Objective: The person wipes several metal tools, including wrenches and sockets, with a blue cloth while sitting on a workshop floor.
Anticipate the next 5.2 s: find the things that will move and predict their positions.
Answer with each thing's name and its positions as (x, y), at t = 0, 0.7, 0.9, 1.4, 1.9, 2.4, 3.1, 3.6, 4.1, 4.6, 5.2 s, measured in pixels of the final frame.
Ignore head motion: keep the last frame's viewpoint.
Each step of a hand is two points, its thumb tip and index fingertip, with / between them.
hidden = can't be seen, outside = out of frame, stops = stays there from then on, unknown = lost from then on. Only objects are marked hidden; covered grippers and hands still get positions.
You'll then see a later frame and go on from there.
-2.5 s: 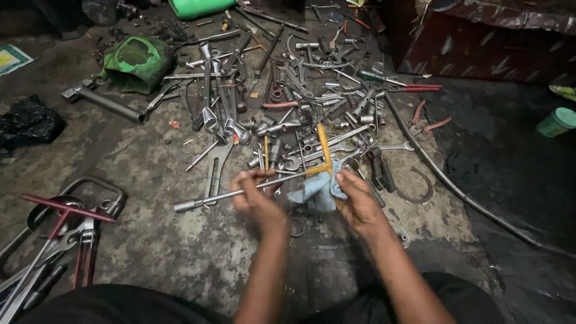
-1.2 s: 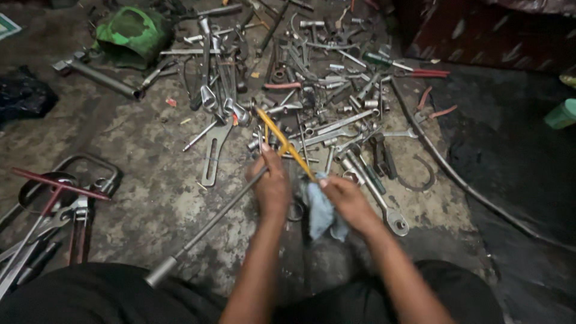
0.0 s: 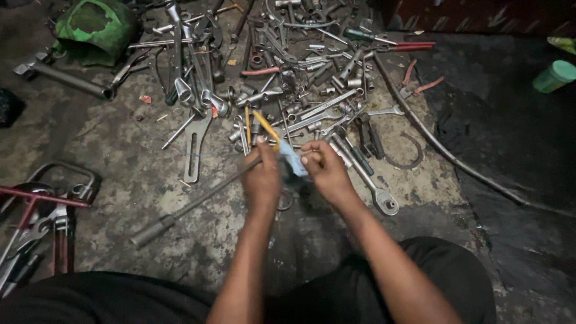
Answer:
yellow T-handle socket wrench: (230, 179) (243, 178) (222, 171) hidden outside outside outside hidden hidden hidden hidden
light blue cloth: (293, 160) (299, 150) (289, 162) (319, 170) (300, 181) (297, 174) (321, 151) (291, 148) (266, 169) (312, 141) (348, 142)
left hand: (262, 140)/(277, 160) (272, 137)/(285, 161) (251, 132)/(266, 153) (81, 15)/(116, 66) (9, 265)/outside (27, 279)/(11, 285) (326, 140)/(313, 122) (278, 145)/(279, 136) (315, 167)/(320, 161) (339, 180)/(351, 165) (374, 194)/(384, 189)
right hand: (303, 160)/(303, 153) (300, 145)/(300, 142) (291, 153)/(288, 152) (328, 151)/(326, 155) (304, 175)/(307, 171) (305, 176)/(307, 174) (339, 142)/(324, 133) (305, 165)/(300, 139) (296, 172)/(291, 155) (313, 169)/(310, 163) (353, 163)/(354, 157)

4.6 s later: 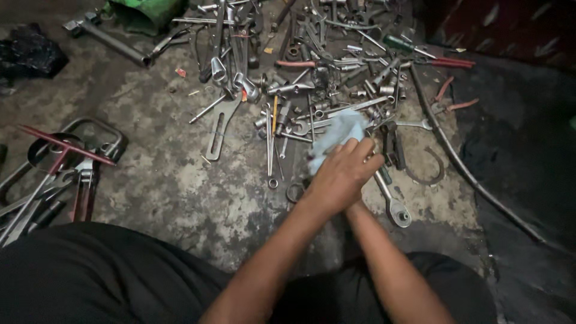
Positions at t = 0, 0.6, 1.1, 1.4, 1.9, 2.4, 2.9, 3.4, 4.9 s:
light blue cloth: (337, 137) (374, 142) (357, 146) (376, 159) (418, 153) (417, 151) (411, 152) (399, 153) (400, 171)
silver double-ended ring wrench: (269, 146) (269, 146) (269, 146) (269, 146) (269, 146) (277, 138) (281, 140) (295, 149) (288, 152)
left hand: (360, 179)/(375, 166) (393, 198)/(405, 195) (394, 206)/(404, 198) (395, 212)/(421, 198) (285, 143)/(282, 140) (275, 157)/(267, 156) (279, 154)/(273, 154) (293, 160)/(297, 159) (273, 148)/(274, 135)
right hand: (330, 165)/(328, 158) (374, 165)/(376, 159) (388, 184)/(399, 183) (399, 181)/(399, 181) (413, 123)/(417, 129) (402, 122)/(412, 125) (390, 126)/(401, 129) (384, 136)/(392, 134) (375, 170)/(381, 158)

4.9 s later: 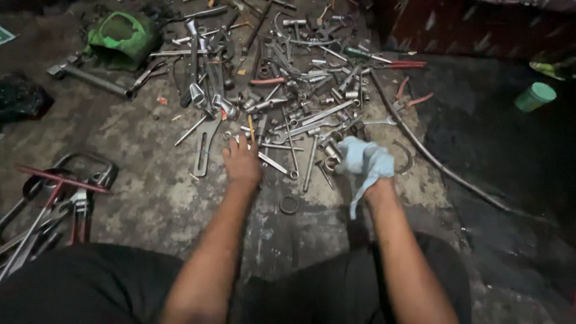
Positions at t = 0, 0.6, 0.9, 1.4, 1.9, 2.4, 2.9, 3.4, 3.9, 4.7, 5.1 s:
light blue cloth: (365, 164) (351, 167) (306, 173) (323, 155) (332, 148) (336, 140) (356, 137) (348, 128) (332, 143) (332, 153) (326, 158)
silver double-ended ring wrench: (265, 157) (296, 164) (308, 167) (323, 160) (326, 168) (324, 170) (330, 159) (317, 158) (313, 168) (306, 166) (304, 167)
left hand: (254, 158)/(254, 146) (286, 180)/(283, 177) (306, 182)/(305, 179) (316, 182)/(315, 170) (322, 180)/(323, 186) (323, 175)/(331, 196) (327, 173)/(336, 192) (317, 170)/(321, 185) (311, 179)/(305, 184) (300, 185)/(299, 181) (303, 184)/(301, 180)
right hand: (344, 165)/(348, 155) (353, 154)/(346, 153) (318, 170)/(310, 172) (336, 143)/(336, 140) (347, 135)/(340, 130) (350, 132)/(342, 142) (384, 116)/(365, 116) (352, 125)/(345, 115) (341, 137)/(346, 132) (344, 133)/(334, 132) (332, 142)/(325, 150)

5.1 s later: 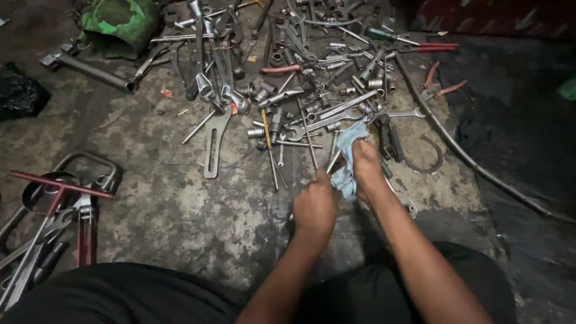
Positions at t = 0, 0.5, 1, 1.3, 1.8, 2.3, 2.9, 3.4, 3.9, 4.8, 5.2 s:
light blue cloth: (347, 157) (346, 159) (338, 153) (367, 134) (342, 148) (376, 137) (331, 152) (390, 128) (334, 139) (383, 139) (350, 142)
silver double-ended ring wrench: (328, 171) (322, 167) (324, 164) (345, 153) (335, 134) (354, 170) (329, 148) (350, 166) (344, 127) (256, 143) (271, 151)
left hand: (323, 187)/(321, 182) (319, 182)/(316, 175) (321, 178)/(315, 172) (336, 175)/(331, 169) (326, 170)/(320, 165) (349, 190)/(343, 192) (316, 173)/(315, 172) (347, 179)/(344, 181) (327, 164)/(323, 149) (230, 134)/(231, 122) (246, 141)/(246, 129)
right hand: (355, 138)/(346, 147) (342, 143)/(338, 147) (323, 163)/(321, 157) (353, 139)/(350, 137) (328, 150)/(328, 160) (370, 125)/(362, 136) (323, 165)/(328, 173) (399, 120)/(388, 118) (329, 154)/(323, 150) (383, 147)/(373, 123) (338, 152)/(336, 137)

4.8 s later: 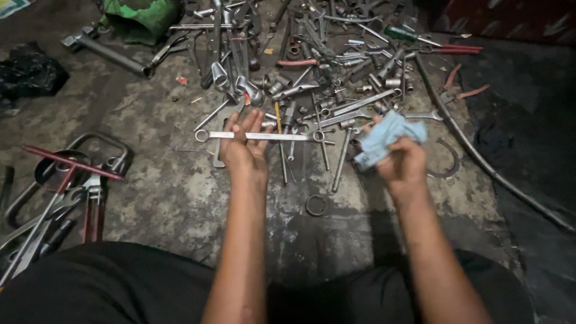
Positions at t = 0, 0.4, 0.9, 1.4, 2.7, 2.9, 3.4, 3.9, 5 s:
light blue cloth: (389, 137) (355, 139) (346, 140) (325, 153) (343, 151) (329, 159) (339, 149) stops
silver double-ended ring wrench: (260, 136) (271, 145) (271, 147) (275, 148) (281, 150) (284, 151) (293, 144) (295, 139) (290, 142)
left hand: (234, 125)/(236, 113) (251, 133)/(251, 121) (250, 134)/(250, 122) (253, 134)/(258, 126) (264, 138)/(266, 131) (266, 138)/(269, 132) (274, 137)/(284, 134) (277, 137)/(287, 133) (279, 132)/(290, 132)
right hand: (388, 145)/(379, 120) (343, 148)/(341, 132) (345, 144)/(342, 143) (336, 147)/(331, 147) (338, 149)/(338, 154) (343, 147)/(340, 152) (353, 139)/(354, 147) (372, 131)/(367, 141) (347, 155)/(342, 155)

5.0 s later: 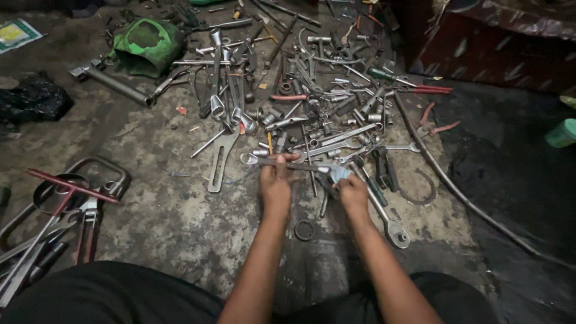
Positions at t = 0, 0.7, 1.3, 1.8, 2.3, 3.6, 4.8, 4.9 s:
light blue cloth: (337, 176) (341, 174) (343, 172) (364, 160) (334, 180) (298, 186) (317, 174) (323, 175)
silver double-ended ring wrench: (292, 166) (96, 198) (96, 202) (96, 211) stops
left hand: (279, 157)/(289, 158) (145, 180)/(134, 184) (121, 188)/(107, 189) (206, 132)/(211, 113) (315, 185)/(315, 177) (301, 140)/(301, 144) (303, 178)/(303, 163) (307, 190)/(307, 178)
right hand: (341, 181)/(336, 181) (354, 179)/(347, 175) (358, 171)/(354, 166) (384, 143)/(380, 153) (345, 164)/(331, 167) (307, 182)/(305, 186) (305, 199)/(310, 178) (306, 198)/(309, 183)

